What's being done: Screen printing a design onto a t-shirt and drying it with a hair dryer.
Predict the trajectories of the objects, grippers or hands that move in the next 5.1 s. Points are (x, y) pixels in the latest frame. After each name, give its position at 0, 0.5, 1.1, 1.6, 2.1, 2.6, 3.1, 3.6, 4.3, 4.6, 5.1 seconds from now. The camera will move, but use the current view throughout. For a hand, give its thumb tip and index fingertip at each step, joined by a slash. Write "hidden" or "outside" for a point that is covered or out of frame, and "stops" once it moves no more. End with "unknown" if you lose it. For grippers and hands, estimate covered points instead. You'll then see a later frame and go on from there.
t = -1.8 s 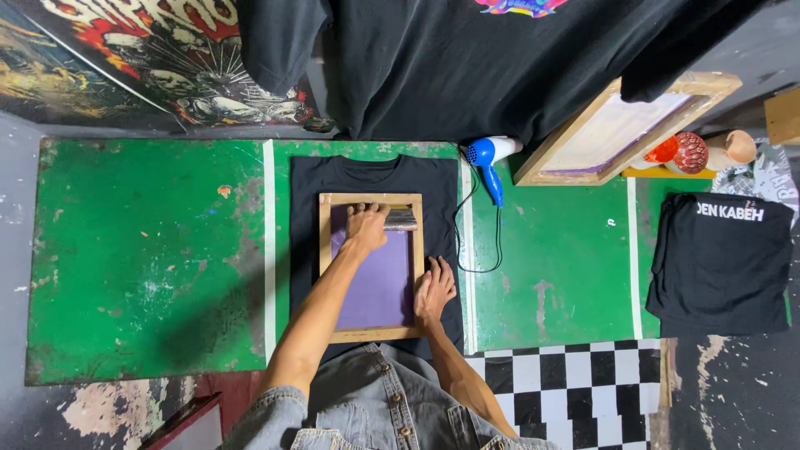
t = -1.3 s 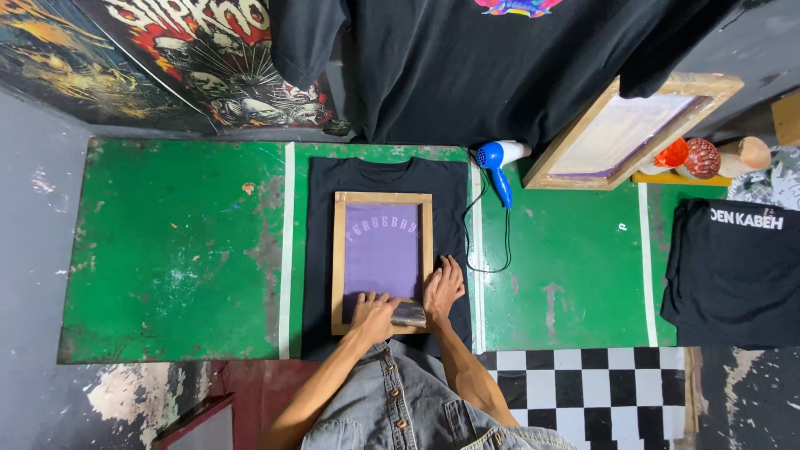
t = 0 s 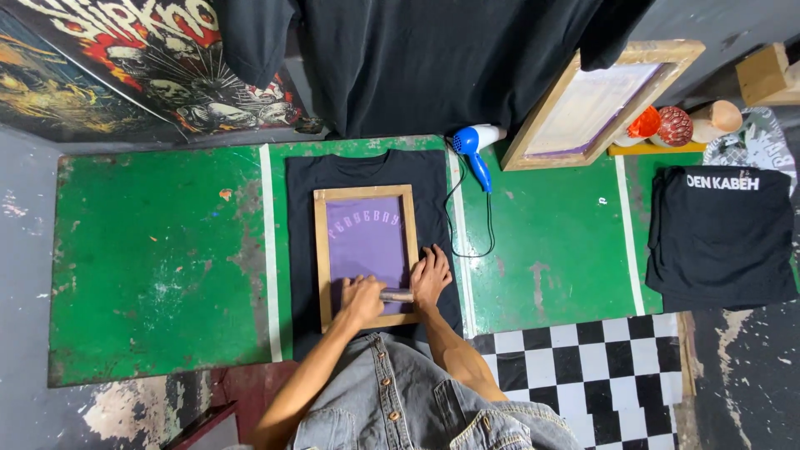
squeegee with yellow blade: (384, 295) (378, 201) (384, 301) (377, 204) (384, 301) (377, 228) (379, 236) (382, 302) (365, 224) (362, 226) (362, 233)
left hand: (377, 300)/(382, 290) (375, 211)/(380, 198) (376, 307)/(383, 292) (372, 215)/(378, 201) (374, 311)/(384, 292) (374, 237)/(377, 229) (375, 244)/(379, 229) (378, 306)/(381, 299) (359, 251)/(367, 217) (352, 268)/(357, 235) (363, 325)/(353, 311)
right hand: (425, 257)/(423, 247) (427, 255)/(423, 244) (427, 257)/(422, 245) (426, 263)/(423, 248) (425, 264)/(422, 248) (425, 266)/(421, 248) (425, 264)/(420, 248) (426, 266)/(421, 249) (423, 268)/(421, 251) (422, 269)/(420, 252) (421, 280)/(418, 265)

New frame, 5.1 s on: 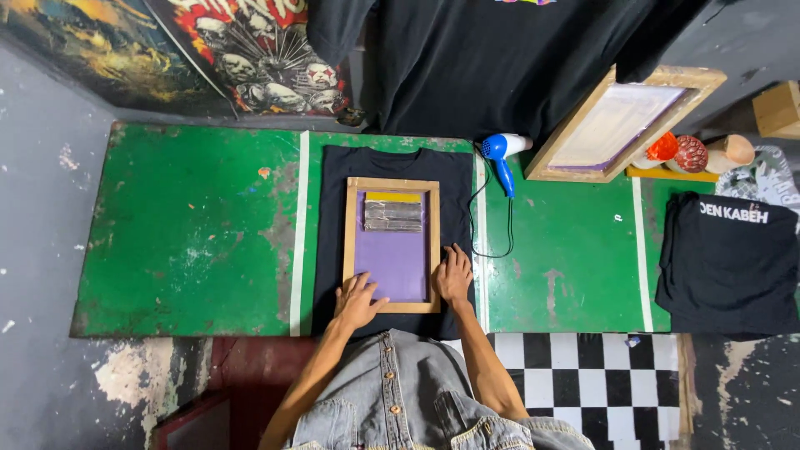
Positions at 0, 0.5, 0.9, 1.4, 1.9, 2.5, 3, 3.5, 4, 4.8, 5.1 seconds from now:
squeegee with yellow blade: (392, 211) (392, 211) (392, 211) (394, 211) (393, 210) (391, 213) (391, 213) (394, 213) (412, 248) (442, 250) (457, 244)
small wooden screen frame with purple mesh: (391, 245) (396, 240) (395, 239) (395, 243) (393, 243) (390, 249) (389, 254) (392, 250) (410, 286) (433, 289) (450, 284)
left hand: (387, 299)/(377, 287) (380, 307)/(379, 293) (378, 307)/(377, 292) (374, 310)/(376, 299) (374, 315)/(377, 303) (376, 312)/(366, 309) (363, 286)/(359, 276) (356, 264)/(345, 255) (378, 301)/(367, 298) (399, 299)/(387, 299) (421, 298)/(405, 299)
right hand: (445, 262)/(443, 248) (431, 320)/(435, 284) (428, 312)/(430, 296) (421, 314)/(439, 274) (422, 316)/(434, 274) (426, 273)/(438, 254) (422, 275)/(440, 255) (435, 267)/(444, 251) (452, 303)/(461, 285) (474, 317)/(488, 299) (494, 310)/(506, 291)

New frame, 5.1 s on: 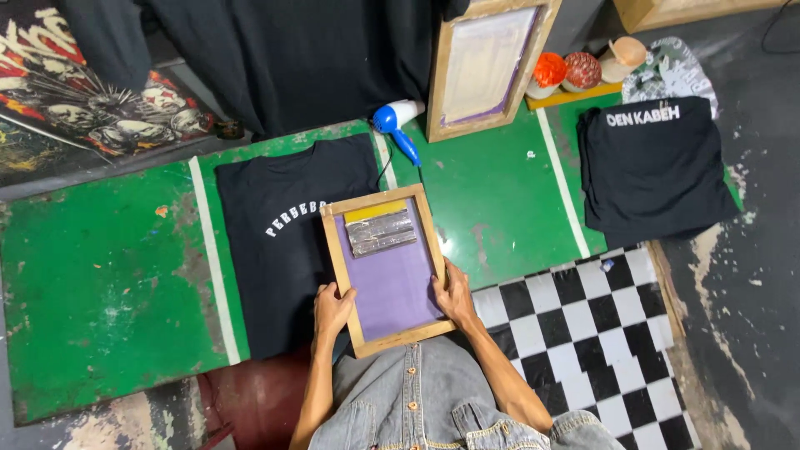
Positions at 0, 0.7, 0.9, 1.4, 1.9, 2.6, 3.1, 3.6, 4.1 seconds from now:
squeegee with yellow blade: (379, 229) (473, 180) (476, 176) (474, 164) stops
small wooden screen frame with purple mesh: (386, 269) (482, 216) (484, 211) (485, 204) (484, 195) stops
black PERSEBAYA t-shirt: (304, 245) (304, 245) (304, 245) (304, 245) (304, 245) (304, 245) (305, 249) (300, 247) (308, 275)
left hand: (356, 291)/(345, 297) (452, 232)/(435, 232) (454, 225)/(438, 224) (454, 219)/(438, 215) (456, 235)/(441, 235) (325, 255)/(316, 254) (245, 279)/(222, 279) (252, 290)/(247, 294) (210, 289)/(209, 287)
right hand: (433, 281)/(442, 259) (525, 222)/(531, 206) (525, 219)/(530, 203) (524, 213)/(530, 196) (512, 214)/(513, 205) (396, 237)/(402, 227) (375, 239)/(395, 228) (373, 253)/(384, 256) (405, 266)/(405, 271)

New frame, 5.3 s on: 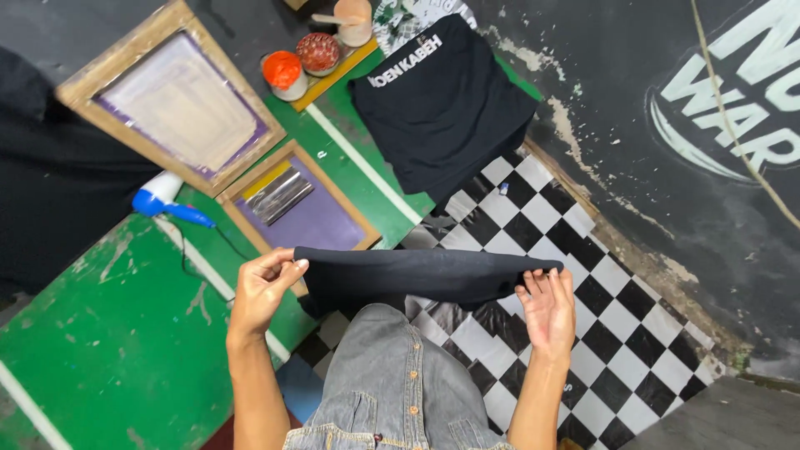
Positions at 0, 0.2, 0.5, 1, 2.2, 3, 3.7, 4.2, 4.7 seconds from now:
black PERSEBAYA t-shirt: (422, 275) (447, 235) (482, 156) (481, 65) (480, 99) (476, 111) (472, 124) (512, 83) (451, 194)
black KOEN KABEH t-shirt: (444, 110) (444, 110) (444, 110) (444, 110) (452, 68) (444, 97) (440, 108) (481, 82) (427, 179)
left hand: (306, 265)/(308, 255) (340, 228)/(340, 217) (378, 179)/(381, 172) (383, 67)/(379, 67) (422, 91)/(416, 97) (440, 104)/(434, 107) (433, 119)/(426, 118) (433, 122)/(428, 124) (374, 273)/(353, 255)
right hand: (556, 271)/(555, 271) (576, 234)/(574, 235) (598, 164)/(599, 166) (582, 4)/(586, 1) (501, 39)/(506, 44) (489, 108)/(492, 101) (487, 114)/(489, 111) (568, 25)/(571, 25) (523, 102)/(509, 95)

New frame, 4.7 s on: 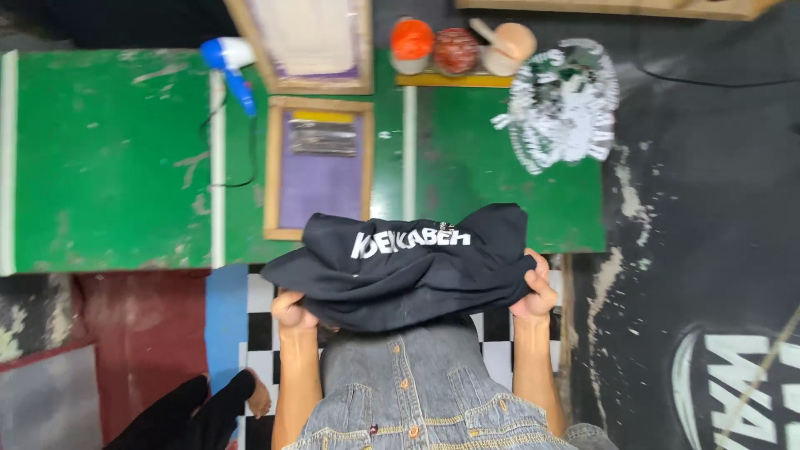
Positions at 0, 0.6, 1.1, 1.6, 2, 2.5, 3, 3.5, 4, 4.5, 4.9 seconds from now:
black PERSEBAYA t-shirt: (406, 294) (254, 330) (21, 281) outside outside outside outside (54, 168) (109, 201) (137, 212) (124, 204)
black KOEN KABEH t-shirt: (412, 247) (317, 266) (146, 225) (70, 239) outside outside stops
left hand: (302, 294)/(297, 267) (179, 328)/(165, 307) outside outside outside outside outside (12, 232)/(34, 230) (83, 283)/(96, 274) (92, 283)/(96, 277) (79, 265)/(72, 264)
right hand: (526, 274)/(522, 257) (392, 292)/(390, 282) (174, 218)/(173, 208) (30, 224)/(61, 223) outside outside (31, 124)/(64, 120) (142, 219)/(171, 232) (174, 265)/(201, 263) (218, 271)/(234, 271) (202, 252)/(233, 256)

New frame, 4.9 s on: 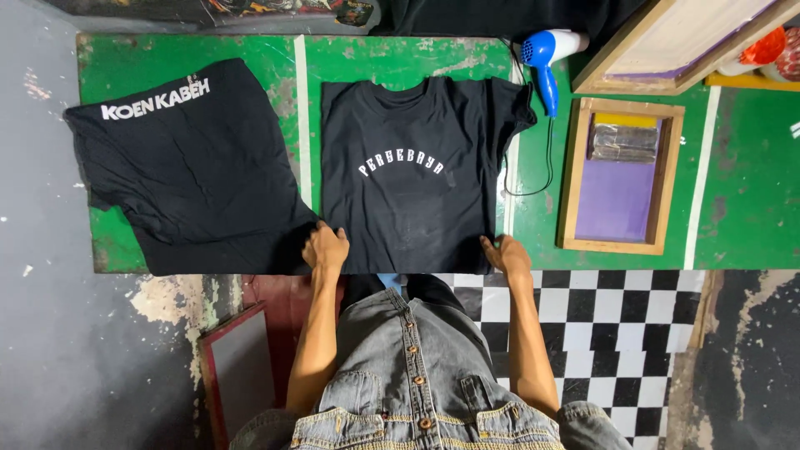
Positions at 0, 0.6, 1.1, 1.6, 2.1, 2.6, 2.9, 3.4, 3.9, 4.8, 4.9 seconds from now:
black PERSEBAYA t-shirt: (412, 179) (409, 158) (410, 164) (401, 152) (407, 167) (410, 173) stops
black KOEN KABEH t-shirt: (190, 172) (190, 172) (190, 172) (190, 172) (190, 172) (190, 172) (190, 172) (180, 166) (189, 156) stops
left hand: (341, 231)/(323, 228) (390, 100)/(390, 92) (473, 82)/(464, 76) (495, 45)/(499, 40) (357, 90)/(354, 75) (364, 89)/(348, 68) (365, 68)/(348, 47) (291, 176)/(274, 161) (331, 144)/(321, 127) (422, 166)/(420, 140) (441, 192)/(440, 166)
right hand: (483, 241)/(495, 247) (464, 129)/(473, 128) (483, 171)/(490, 172) (479, 172)/(485, 171) (480, 108)/(497, 111) (487, 81)/(487, 82) (506, 61)/(512, 44) (428, 136)/(454, 112) (423, 120)/(446, 97) (525, 87)/(524, 88) (547, 85)/(580, 69)

